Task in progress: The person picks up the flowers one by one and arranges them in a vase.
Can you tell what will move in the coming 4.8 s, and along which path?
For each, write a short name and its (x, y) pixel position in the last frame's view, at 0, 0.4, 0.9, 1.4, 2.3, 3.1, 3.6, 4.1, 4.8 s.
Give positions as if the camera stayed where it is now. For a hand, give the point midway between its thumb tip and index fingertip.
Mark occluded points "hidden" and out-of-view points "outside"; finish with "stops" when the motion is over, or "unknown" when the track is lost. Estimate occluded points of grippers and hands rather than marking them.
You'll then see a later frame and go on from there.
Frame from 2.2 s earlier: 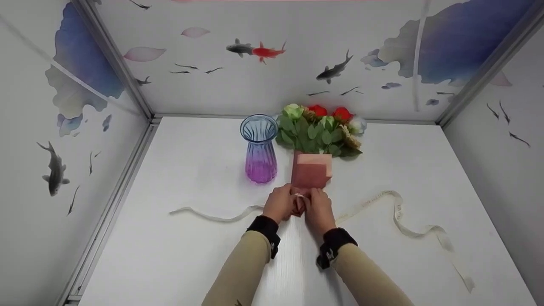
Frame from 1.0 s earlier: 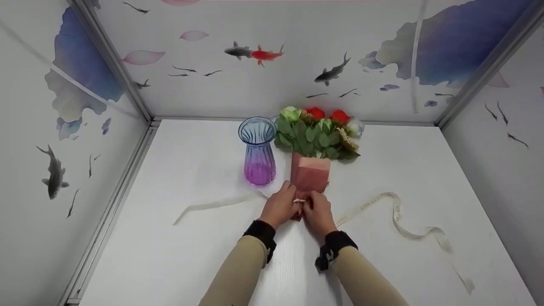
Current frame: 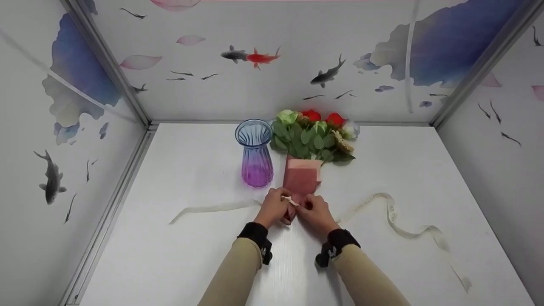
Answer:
cream ribbon: (291, 201) (292, 199) (293, 200) (294, 204) (295, 204) (301, 204) (301, 204) (304, 207) (305, 210)
left hand: (293, 199) (295, 198) (294, 201) (292, 208) (294, 205) (294, 209) (294, 210) (289, 207) (292, 211)
right hand: (303, 208) (299, 206) (301, 207) (304, 209) (307, 208) (320, 206) (346, 192) (387, 165) (420, 156)

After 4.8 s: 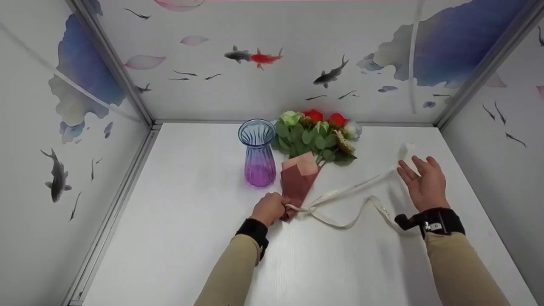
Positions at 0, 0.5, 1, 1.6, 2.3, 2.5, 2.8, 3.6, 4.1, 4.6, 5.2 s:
cream ribbon: (308, 210) (306, 211) (302, 211) (292, 206) (274, 200) (263, 201) (253, 206) (234, 205) stops
left hand: (294, 211) (292, 211) (289, 210) (290, 206) (257, 192) (235, 185) (205, 183) (149, 187) (201, 182) (283, 204) (298, 204)
right hand: (423, 157) (381, 158) (306, 189) (299, 203) (298, 211) unknown

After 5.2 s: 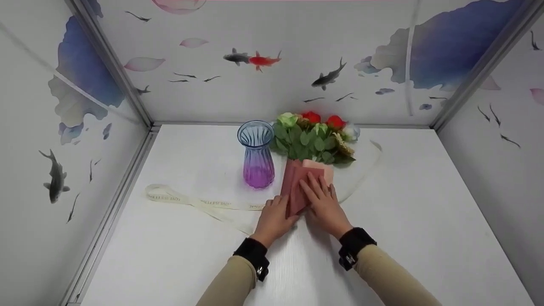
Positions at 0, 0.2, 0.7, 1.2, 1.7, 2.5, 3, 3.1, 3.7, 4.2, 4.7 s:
pink wrapping paper: (301, 184) (301, 186) (307, 189) (311, 193) (311, 193) (310, 195) (312, 192) (312, 192) (321, 189) stops
bunch of mixed flowers: (315, 139) (315, 139) (315, 139) (315, 139) (315, 139) (315, 139) (317, 140) (318, 140) (326, 142) (331, 146) (331, 146)
left hand: (297, 205) (299, 209) (303, 212) (307, 217) (304, 203) (283, 193) (284, 194) (285, 194) (294, 210) (318, 222) (317, 225)
right hand: (307, 195) (307, 197) (314, 209) (321, 215) (323, 195) (323, 218) (329, 220) (330, 220) (331, 215) (334, 212) (355, 195)

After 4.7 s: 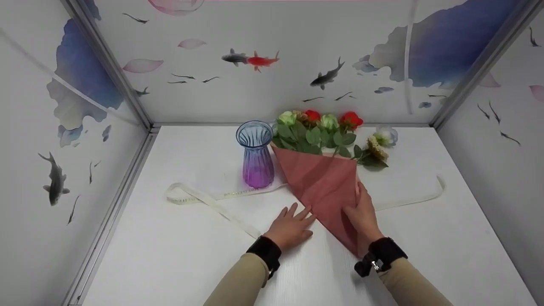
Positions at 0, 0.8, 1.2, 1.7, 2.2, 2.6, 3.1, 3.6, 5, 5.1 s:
pink wrapping paper: (325, 189) (322, 191) (324, 196) (316, 199) (314, 201) (316, 202) (325, 204) stops
left hand: (318, 224) (296, 188) (281, 170) (292, 198) (282, 214) (282, 220) (292, 226) (293, 227) (257, 162) (257, 159)
right hand: (355, 194) (327, 197) (309, 215) (297, 234) (311, 224) (324, 223) (335, 225) (342, 225) stops

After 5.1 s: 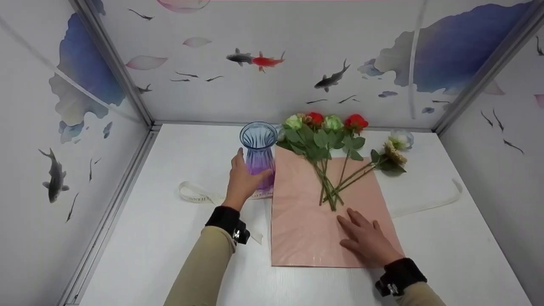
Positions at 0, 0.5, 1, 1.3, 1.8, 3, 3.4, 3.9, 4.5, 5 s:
blue and purple glass vase: (259, 157) (260, 157) (261, 157) (261, 158) (257, 162) (253, 171) stops
left hand: (260, 160) (264, 157) (264, 156) (263, 156) (259, 163) (257, 173) stops
right hand: (343, 229) (344, 222) (342, 208) (341, 199) (339, 189) (333, 176) (330, 181) stops

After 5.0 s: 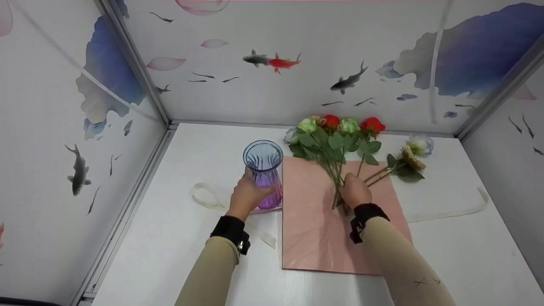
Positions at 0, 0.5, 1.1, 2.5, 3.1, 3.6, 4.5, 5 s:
light green rose with leafy stem: (323, 155) (324, 155) (332, 144) (359, 110) (334, 99) (311, 110) (285, 116) (264, 140)
right hand: (347, 185) (346, 183) (343, 175) (323, 142) (296, 137) (284, 150) (280, 150) (270, 150)

